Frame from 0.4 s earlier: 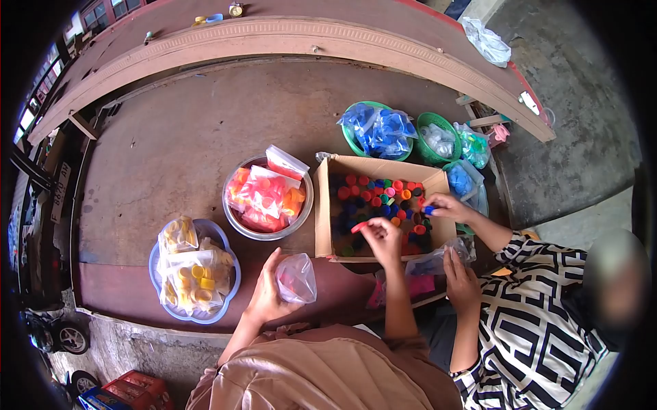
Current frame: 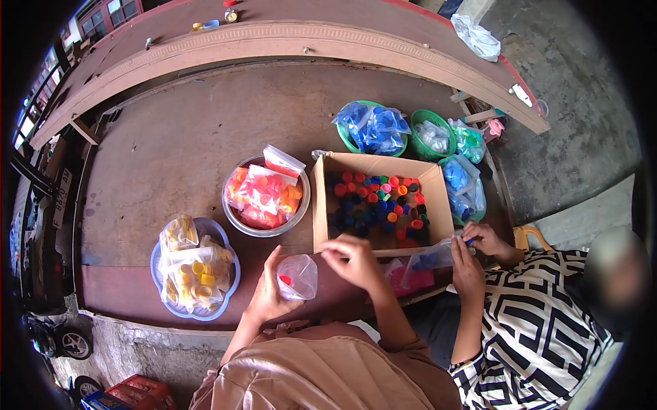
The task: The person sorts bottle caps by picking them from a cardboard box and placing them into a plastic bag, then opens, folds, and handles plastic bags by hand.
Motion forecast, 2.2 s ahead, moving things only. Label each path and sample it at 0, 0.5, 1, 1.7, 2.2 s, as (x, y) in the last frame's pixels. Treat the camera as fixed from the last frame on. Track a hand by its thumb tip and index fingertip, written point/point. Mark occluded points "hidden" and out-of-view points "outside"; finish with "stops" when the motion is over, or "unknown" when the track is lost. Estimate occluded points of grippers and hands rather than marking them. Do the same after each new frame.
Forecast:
bunch of red bottle caps: (408, 244) hidden hidden hidden (346, 261)
left hand: (305, 300)/(277, 247) (301, 297)/(274, 245) (304, 300)/(280, 248) (301, 305)/(279, 253) (303, 305)/(267, 256)
right hand: (328, 253)/(325, 247) (401, 239)/(406, 237) (397, 242)/(403, 238) (394, 240)/(402, 233) (340, 261)/(349, 237)

